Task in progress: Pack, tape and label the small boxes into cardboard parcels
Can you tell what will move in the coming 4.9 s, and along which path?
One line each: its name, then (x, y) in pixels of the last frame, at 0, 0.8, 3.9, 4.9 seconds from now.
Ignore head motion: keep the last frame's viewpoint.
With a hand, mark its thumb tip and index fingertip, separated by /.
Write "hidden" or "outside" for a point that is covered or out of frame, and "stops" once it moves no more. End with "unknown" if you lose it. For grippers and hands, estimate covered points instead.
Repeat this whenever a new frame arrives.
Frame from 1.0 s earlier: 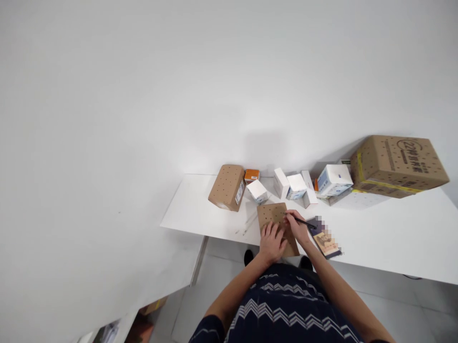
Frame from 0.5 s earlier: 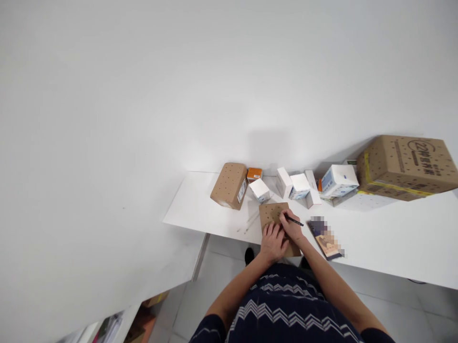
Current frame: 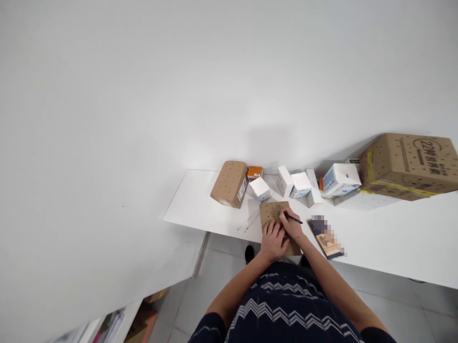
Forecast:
black pen: (292, 218) (301, 223) hidden (290, 217)
left hand: (288, 240)/(286, 226) (288, 240)/(286, 228) (288, 240)/(286, 228) (258, 179)/(256, 173)
right hand: (282, 213)/(282, 214) (296, 229)/(299, 232) (324, 232)/(328, 228) (277, 240)/(277, 225)

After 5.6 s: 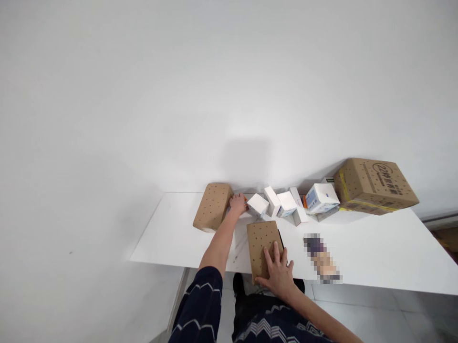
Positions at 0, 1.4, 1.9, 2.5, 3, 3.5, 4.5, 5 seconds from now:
flat brown cardboard box: (266, 251) (242, 211) stops
small orange box: (239, 198) (225, 259) (269, 253) (266, 251) (269, 255) stops
left hand: (248, 208)/(243, 196) (232, 258)/(216, 249) (268, 265)/(267, 242) (255, 247)/(258, 247) (258, 251)/(261, 253) (257, 251)/(260, 251) (259, 257)/(261, 258) (263, 257)/(263, 253)
right hand: (259, 278)/(265, 248) (235, 227)/(243, 212) (282, 247)/(280, 250) (276, 245)/(271, 246) (280, 248)/(275, 250) (282, 246)/(275, 247) (282, 248)/(276, 251) (280, 248)/(273, 255)

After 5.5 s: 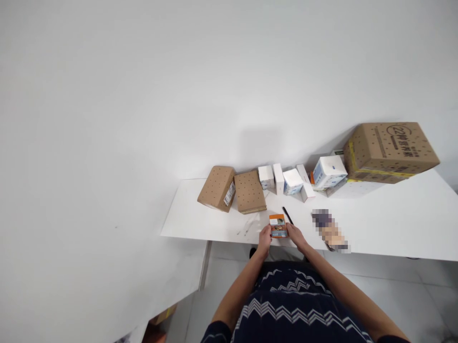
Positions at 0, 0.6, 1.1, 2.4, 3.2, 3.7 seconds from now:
black pen: (288, 215) (288, 215) (289, 219) (290, 226) (304, 219) (296, 215)
left hand: (270, 224)/(273, 225) (270, 229)/(271, 229) (273, 232)/(268, 225) (280, 236)/(280, 225) stops
right hand: (287, 222)/(281, 226) (287, 226)/(281, 221) (293, 228)/(293, 227) (279, 221)/(279, 223) (291, 215)/(290, 219) (297, 225)/(300, 223)

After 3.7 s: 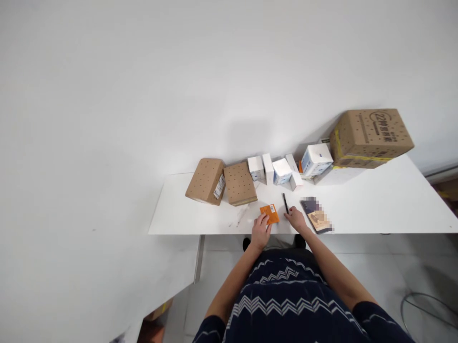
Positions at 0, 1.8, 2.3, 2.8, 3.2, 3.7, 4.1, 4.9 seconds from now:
smartphone: (316, 215) (273, 234) (273, 234) (277, 228) (307, 211) (309, 216) (308, 216) (311, 219)
small orange box: (269, 214) hidden hidden hidden (269, 216) (254, 207) (228, 175) (230, 171)
brown parcel with yellow tape and shipping label: (206, 181) (206, 181) (206, 181) (206, 181) (206, 181) (206, 181) (206, 181) (221, 217)
right hand: (287, 214)/(289, 211) (277, 225)/(262, 228) (277, 223)/(262, 225) (281, 219)/(267, 220) (303, 214)/(307, 206) (303, 217)/(308, 209) (304, 218)/(309, 210) (269, 217)/(267, 209)

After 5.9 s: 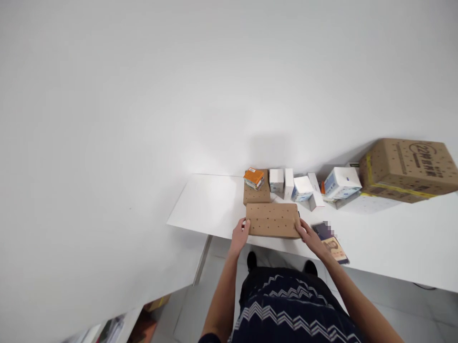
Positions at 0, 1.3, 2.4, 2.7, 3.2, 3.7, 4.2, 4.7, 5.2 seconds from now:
black pen: (299, 217) (299, 217) (299, 217) (299, 217) (308, 217) (317, 217) (326, 218) (310, 219) (309, 218)
brown parcel with yellow tape and shipping label: (273, 220) (277, 237) (270, 224) (272, 224) (280, 226) stops
left hand: (247, 221)/(247, 219) (239, 223)/(250, 230) (248, 225)/(254, 219) (263, 229)/(266, 220) (291, 247)/(289, 232) (295, 247)/(292, 232) (299, 238)/(295, 222) (298, 235)/(294, 219) (297, 235)/(294, 218)
right hand: (297, 223)/(295, 217) (307, 225)/(299, 226) (297, 227)/(290, 231) (296, 228)/(292, 231) (299, 233)/(298, 229) unknown

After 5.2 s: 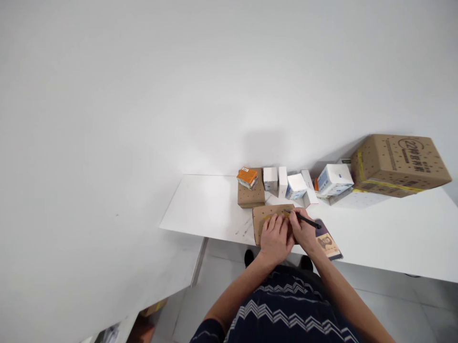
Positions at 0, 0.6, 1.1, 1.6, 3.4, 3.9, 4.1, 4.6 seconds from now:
black pen: (303, 218) (305, 219) (328, 216) (299, 223) hidden hidden hidden hidden
smartphone: (326, 240) (326, 240) (326, 240) (326, 240) (292, 239) (293, 238) (293, 238) (333, 230)
right hand: (292, 212)/(291, 214) (293, 212)/(292, 215) (316, 210)/(311, 212) (295, 230)/(296, 231) (297, 229)/(281, 226) (297, 228)/(279, 224) (298, 227)/(278, 224) (344, 223)/(319, 214)

